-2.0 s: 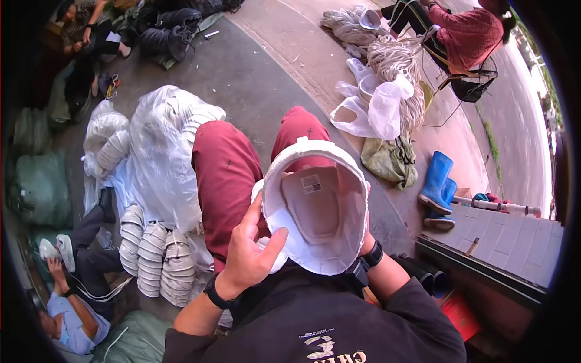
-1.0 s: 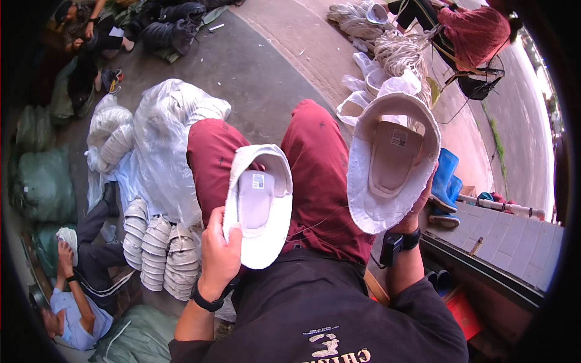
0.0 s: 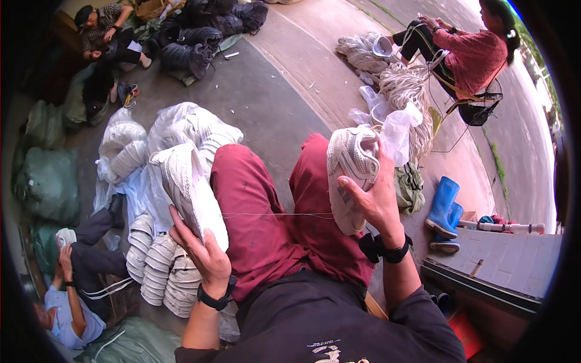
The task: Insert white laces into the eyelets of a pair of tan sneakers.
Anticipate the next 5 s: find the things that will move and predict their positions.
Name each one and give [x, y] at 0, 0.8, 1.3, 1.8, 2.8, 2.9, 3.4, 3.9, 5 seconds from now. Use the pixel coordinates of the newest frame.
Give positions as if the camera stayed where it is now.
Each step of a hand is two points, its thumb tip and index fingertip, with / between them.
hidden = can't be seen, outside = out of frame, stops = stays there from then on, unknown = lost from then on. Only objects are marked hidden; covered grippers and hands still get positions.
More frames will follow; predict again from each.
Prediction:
tan sneaker upper: [351, 179] [320, 173] [327, 170] [327, 170] [327, 170] [327, 170] [335, 178] [335, 176] [332, 170]
tan sneaker upper: [191, 195] [179, 188] [239, 191] [272, 213] [278, 244] [278, 242] [302, 245] [331, 233] [318, 178]
left hand: [207, 230]/[176, 206] [198, 225]/[166, 205] [253, 239]/[210, 211] [213, 203]/[204, 182] [232, 116]/[230, 115] [272, 109]/[271, 109] [370, 142]/[370, 137] [387, 132]/[383, 130] [271, 139]/[288, 145]
right hand: [346, 177]/[386, 139] [314, 175]/[347, 135] [245, 234]/[252, 180] [280, 231]/[274, 206] [296, 272]/[282, 255] [294, 270]/[280, 251] [321, 273]/[306, 260] [348, 258]/[326, 248] [346, 179]/[320, 169]

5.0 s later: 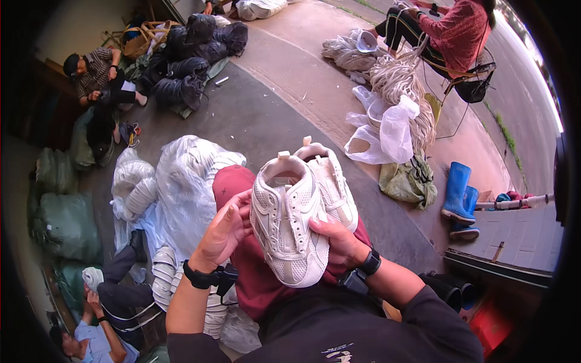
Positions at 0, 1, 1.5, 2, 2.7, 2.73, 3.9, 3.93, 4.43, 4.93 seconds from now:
tan sneaker upper: [289, 221] [233, 250] [231, 251] [236, 248] [238, 250] [239, 249] [254, 242] stops
left hand: [233, 198]/[259, 191] [223, 252]/[216, 244] [221, 255]/[215, 253] [223, 251]/[218, 250] [225, 250]/[221, 249] [225, 249]/[221, 248] [239, 240]/[234, 235] [241, 241]/[237, 236] [236, 240]/[231, 238] [223, 223]/[217, 220]
right hand: [313, 219]/[292, 209] [237, 260]/[235, 239] [236, 259]/[235, 237] [240, 258]/[239, 235] [246, 254]/[245, 233] [246, 254]/[245, 233] [264, 242]/[262, 225] [264, 242]/[262, 226] [259, 247]/[258, 229] [258, 247]/[257, 230]

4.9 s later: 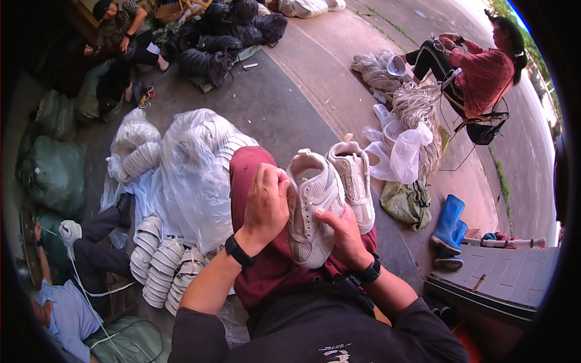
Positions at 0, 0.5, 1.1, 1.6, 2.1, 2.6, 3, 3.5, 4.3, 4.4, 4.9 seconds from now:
tan sneaker upper: [314, 208] [316, 207] [316, 211] [311, 204] [255, 184] [247, 188] [246, 198] [243, 201] [240, 207] [239, 206] [263, 195]
left hand: [289, 179]/[285, 175] [314, 205]/[317, 196] [266, 137]/[265, 126] [223, 156]/[224, 152] [213, 164]/[214, 147] [204, 162]/[204, 144] [215, 176]/[209, 162] [212, 178]/[212, 167] [199, 182]/[205, 176] [188, 187]/[195, 177] [211, 242]/[214, 246]
right hand: [322, 210]/[317, 194] [326, 207]/[322, 193] [325, 209]/[321, 194] [316, 200]/[309, 187] [247, 178]/[257, 157] [224, 189]/[247, 153] [232, 191]/[241, 158] [232, 198]/[239, 162] [224, 215]/[235, 172] [222, 218]/[235, 173] [227, 216]/[232, 184]

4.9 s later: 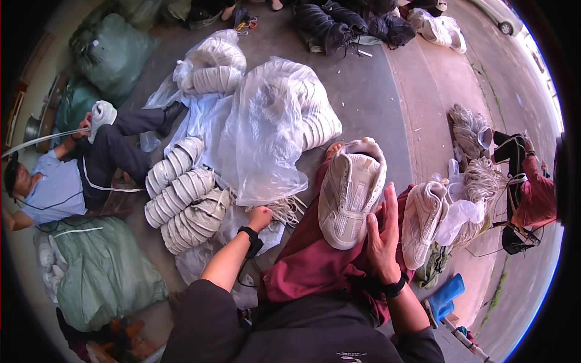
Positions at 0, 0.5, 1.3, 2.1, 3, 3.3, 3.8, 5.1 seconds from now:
white shoelace: hidden hidden hidden hidden [224, 185] [170, 206] [358, 337] [394, 281]
left hand: [275, 207]/[274, 212] [267, 156]/[269, 152] [269, 195]/[269, 190] [269, 191]/[272, 188] [196, 175]/[196, 169] [107, 214]/[104, 190] [333, 335]/[343, 323] [167, 192]/[170, 190]
right hand: [373, 214]/[395, 186] [357, 200]/[378, 176] [350, 185]/[371, 167] unknown

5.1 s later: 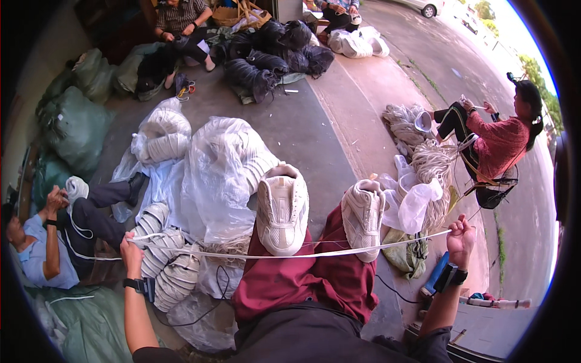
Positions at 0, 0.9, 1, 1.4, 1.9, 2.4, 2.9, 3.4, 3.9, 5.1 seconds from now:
white shoelace: [295, 256] [285, 286] [283, 285] [277, 287] [296, 278] [305, 275] [303, 272] [300, 273] stops
left hand: [133, 232]/[136, 232] [130, 239]/[132, 236] [140, 230]/[143, 226] [243, 256]/[255, 257] [284, 284]/[292, 287] [292, 273]/[299, 264] [290, 252]/[299, 255] [296, 249]/[303, 249] [299, 252]/[306, 250] [286, 247]/[295, 245]
right hand: [468, 217]/[466, 214] [454, 247]/[452, 242] [453, 240]/[450, 236] [352, 255]/[343, 266] [309, 246]/[297, 246] [307, 250]/[296, 253] [318, 245]/[306, 247] [306, 279]/[302, 285] [307, 261]/[302, 270] [298, 250]/[296, 255]

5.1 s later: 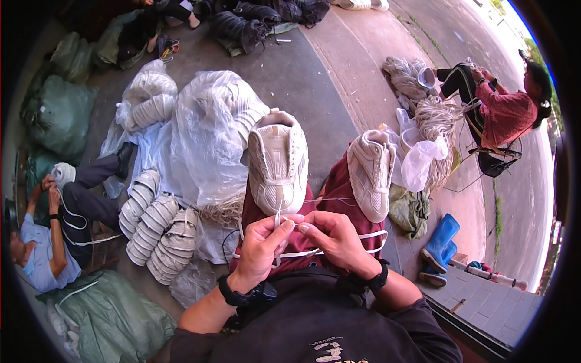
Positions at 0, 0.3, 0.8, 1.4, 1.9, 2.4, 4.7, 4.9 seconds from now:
white shoelace: [304, 253] [301, 254] [282, 255] [283, 257] [285, 253] [291, 252] [282, 255] [281, 259]
left hand: [290, 220]/[302, 215] [258, 197]/[279, 198] [257, 168]/[255, 180] [267, 176]/[260, 180] [280, 173]/[283, 158] [286, 173]/[288, 163] [268, 174]/[251, 178] [268, 176]/[252, 180]
right hand: [306, 223]/[304, 229] [306, 197]/[304, 201] [290, 178]/[297, 181] [302, 161]/[306, 168] [302, 164]/[301, 169] [308, 164]/[307, 169] [285, 175]/[296, 181] [286, 177]/[297, 184]

